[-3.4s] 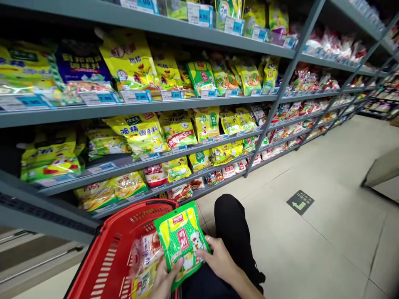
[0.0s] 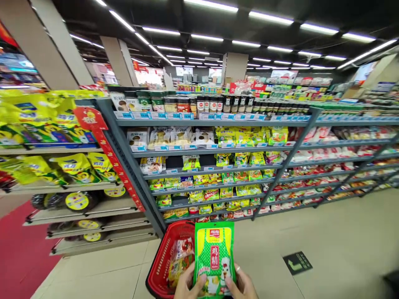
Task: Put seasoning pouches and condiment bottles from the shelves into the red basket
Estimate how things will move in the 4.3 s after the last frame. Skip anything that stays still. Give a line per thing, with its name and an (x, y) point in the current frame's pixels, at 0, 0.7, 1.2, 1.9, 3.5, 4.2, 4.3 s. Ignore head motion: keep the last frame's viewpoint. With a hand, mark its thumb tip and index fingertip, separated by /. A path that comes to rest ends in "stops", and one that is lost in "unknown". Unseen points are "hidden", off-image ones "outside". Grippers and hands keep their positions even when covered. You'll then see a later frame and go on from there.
green seasoning pouch: (214, 258) (268, 239) (293, 202) (292, 200) (286, 226) (275, 245) (276, 233)
left hand: (207, 272)/(210, 262) (268, 260)/(262, 260) (295, 217)/(287, 216) (297, 215)/(291, 214) (294, 239)/(288, 246) (281, 253)/(277, 259) (284, 245)/(278, 250)
right hand: (229, 276)/(223, 263) (296, 262)/(279, 244) (316, 217)/(300, 207) (308, 217)/(298, 209) (305, 237)/(293, 233) (285, 248)/(282, 251) (289, 239)/(282, 241)

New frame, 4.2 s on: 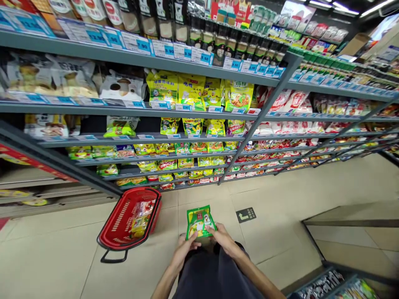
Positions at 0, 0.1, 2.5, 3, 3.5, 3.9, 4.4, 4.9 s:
green seasoning pouch: (200, 222) (202, 213) (46, 235) outside outside outside outside (169, 260)
right hand: (206, 226)/(206, 227) (209, 220)/(207, 219) (37, 262)/(58, 250) outside outside outside outside (174, 292)/(174, 271)

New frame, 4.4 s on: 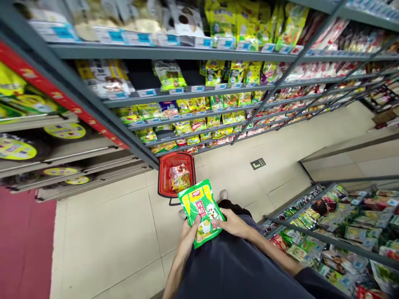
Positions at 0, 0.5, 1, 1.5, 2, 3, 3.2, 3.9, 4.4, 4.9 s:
green seasoning pouch: (201, 213) (267, 166) (270, 156) (272, 150) (283, 137) (281, 123) (271, 118) (224, 107) (219, 102) (218, 102)
left hand: (201, 215)/(204, 213) (260, 167)/(254, 172) (266, 154)/(262, 161) (267, 148)/(265, 159) (279, 135)/(277, 143) (279, 122)/(277, 129) (270, 117)/(267, 125) (225, 112)/(220, 111) (217, 102)/(212, 102) (216, 100)/(211, 101)
right hand: (213, 223)/(208, 217) (281, 174)/(268, 171) (283, 162)/(272, 161) (281, 146)/(276, 150) unknown

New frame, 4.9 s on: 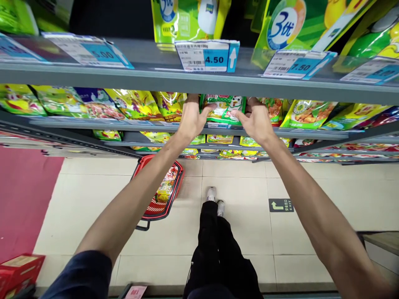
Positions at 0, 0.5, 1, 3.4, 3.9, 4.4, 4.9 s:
yellow seasoning pouch with red trim: (165, 190) (165, 190) (165, 190) (165, 190) (143, 209) outside outside
left hand: (215, 102)/(206, 100) (218, 112)/(205, 111) (209, 127)/(209, 127) unknown
right hand: (230, 110)/(237, 105) (230, 116)/(236, 116) (232, 129)/(231, 126) unknown

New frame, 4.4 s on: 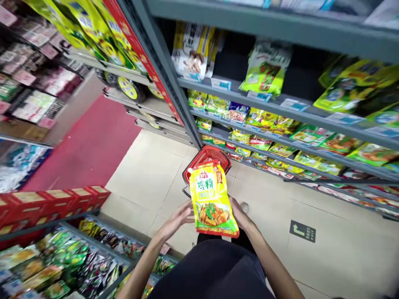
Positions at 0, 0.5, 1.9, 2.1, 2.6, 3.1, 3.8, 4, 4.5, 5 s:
yellow seasoning pouch with red trim: (212, 199) (237, 237) (231, 245) (234, 239) (256, 244) (271, 251) (263, 242) (246, 243) (241, 248) (239, 248)
left hand: (192, 209)/(198, 201) (225, 240)/(229, 220) (222, 241)/(224, 228) (222, 230)/(224, 221) (243, 252)/(240, 220) (246, 258)/(247, 223) (232, 249)/(242, 224) (224, 248)/(232, 226) (227, 254)/(232, 231) (227, 248)/(231, 231)
right hand: (227, 197)/(218, 193) (245, 255)/(239, 230) (255, 269)/(253, 247) (253, 272)/(256, 246) (279, 271)/(278, 247) outside/(300, 268) (314, 298)/(293, 262) (280, 270)/(268, 248) (266, 273)/(258, 251) (262, 268)/(255, 247)

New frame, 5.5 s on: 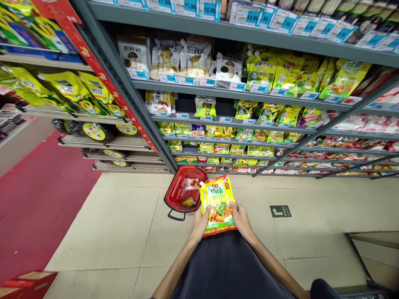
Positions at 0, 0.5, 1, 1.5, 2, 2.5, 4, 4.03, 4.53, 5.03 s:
yellow seasoning pouch with red trim: (218, 204) (218, 204) (215, 210) (218, 211) (217, 209) (214, 210) (212, 199) (214, 200) (236, 194) (311, 197)
left hand: (212, 205)/(212, 203) (210, 206)/(211, 204) (209, 210)/(210, 211) (212, 210)/(213, 211) (210, 208)/(211, 206) (206, 211)/(208, 209) (204, 203)/(204, 198) (204, 203)/(206, 198) (235, 200)/(231, 196) (315, 203)/(294, 198)
right hand: (231, 202)/(228, 203) (230, 202)/(227, 203) (227, 205)/(226, 210) (232, 206)/(229, 210) (231, 207)/(228, 208) (226, 208)/(223, 207) (226, 202)/(223, 196) (227, 202)/(225, 196) (256, 200)/(251, 194) (334, 207)/(319, 198)

